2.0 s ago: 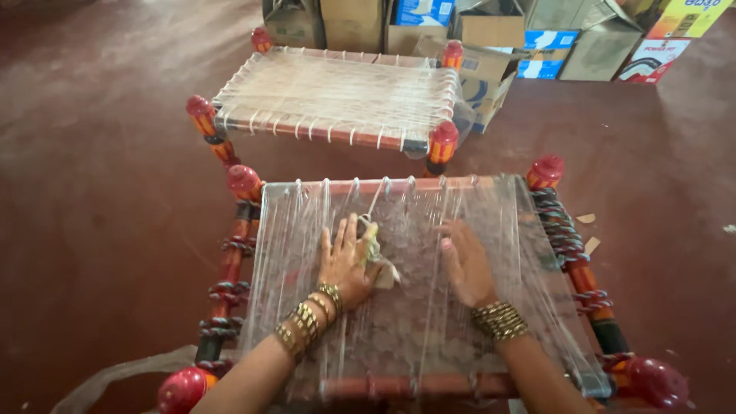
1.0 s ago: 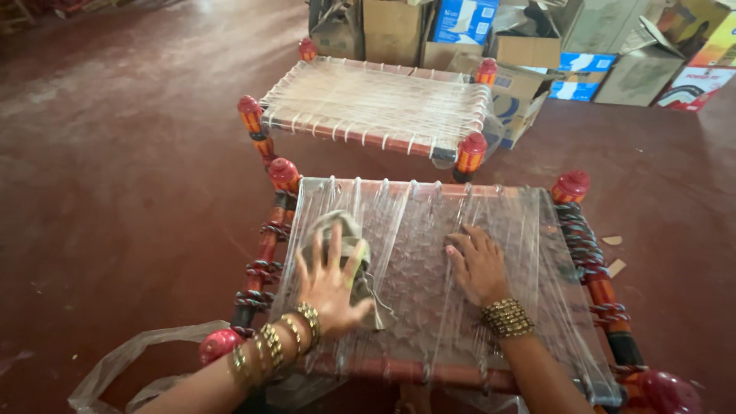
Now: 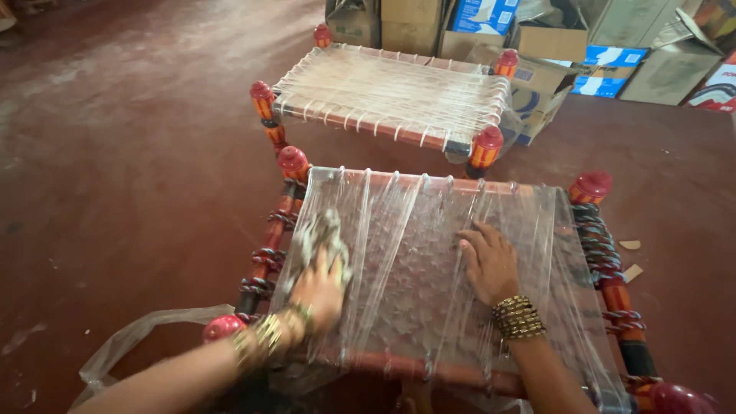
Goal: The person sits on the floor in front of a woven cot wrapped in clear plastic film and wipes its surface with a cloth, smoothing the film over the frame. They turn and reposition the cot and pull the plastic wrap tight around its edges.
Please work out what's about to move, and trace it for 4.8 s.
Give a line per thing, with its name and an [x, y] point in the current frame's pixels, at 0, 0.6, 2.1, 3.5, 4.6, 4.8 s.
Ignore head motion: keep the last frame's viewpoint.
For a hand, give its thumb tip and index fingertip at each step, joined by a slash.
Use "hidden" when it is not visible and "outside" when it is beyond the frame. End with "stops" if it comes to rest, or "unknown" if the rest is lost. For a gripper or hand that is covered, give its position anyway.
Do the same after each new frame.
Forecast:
grey wiping cloth: [320, 247] [322, 188] [382, 193] [433, 270] [544, 294] [545, 245]
left hand: [334, 295]/[333, 256] [362, 218]/[338, 185] [410, 230]/[405, 199] [415, 300]/[400, 241] [436, 339]/[430, 277] [438, 340]/[431, 276]
right hand: [465, 245]/[462, 233] [463, 251]/[465, 235] [463, 246]/[464, 234] [407, 312]/[397, 269] [517, 321]/[517, 269] [523, 250]/[525, 223]

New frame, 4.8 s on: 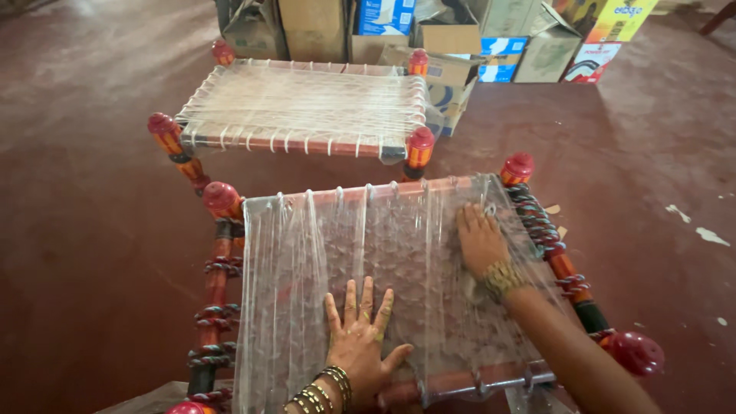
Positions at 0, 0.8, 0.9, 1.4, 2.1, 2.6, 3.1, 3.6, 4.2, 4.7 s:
grey wiping cloth: [482, 228] [491, 280] [478, 302] [492, 288] [394, 335] [387, 331] [365, 345] [386, 218] [365, 270] hidden
left hand: [411, 348]/[390, 285] [401, 312]/[383, 269] [396, 311]/[380, 270] [395, 313]/[381, 273] [389, 305]/[379, 272] [364, 284]/[364, 260] [317, 277]/[328, 258] [323, 287]/[331, 264] [356, 295]/[345, 295] [351, 294]/[343, 303]
right hand: [465, 236]/[460, 210] [457, 312]/[442, 284] [425, 336]/[411, 303] [469, 298]/[470, 261] [388, 373]/[382, 359] [393, 366]/[370, 347] [384, 371]/[354, 343] [383, 228]/[368, 191] [361, 325]/[346, 294] [334, 239]/[345, 211]

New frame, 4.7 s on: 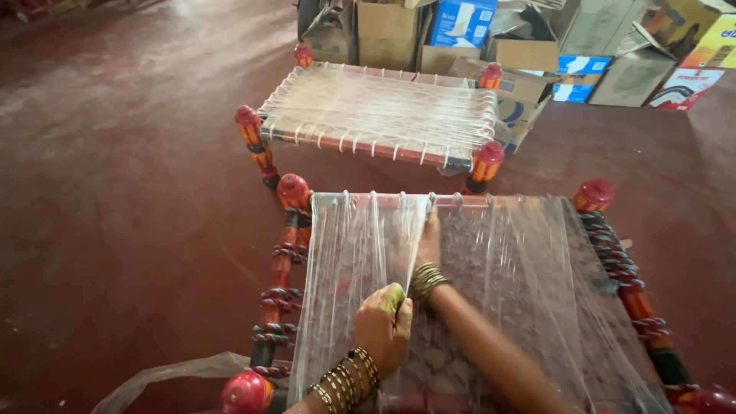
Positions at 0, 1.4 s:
left hand: [406, 299]/[397, 306] [400, 289]/[398, 286]
right hand: [389, 243]/[403, 217] [428, 263]/[430, 233]

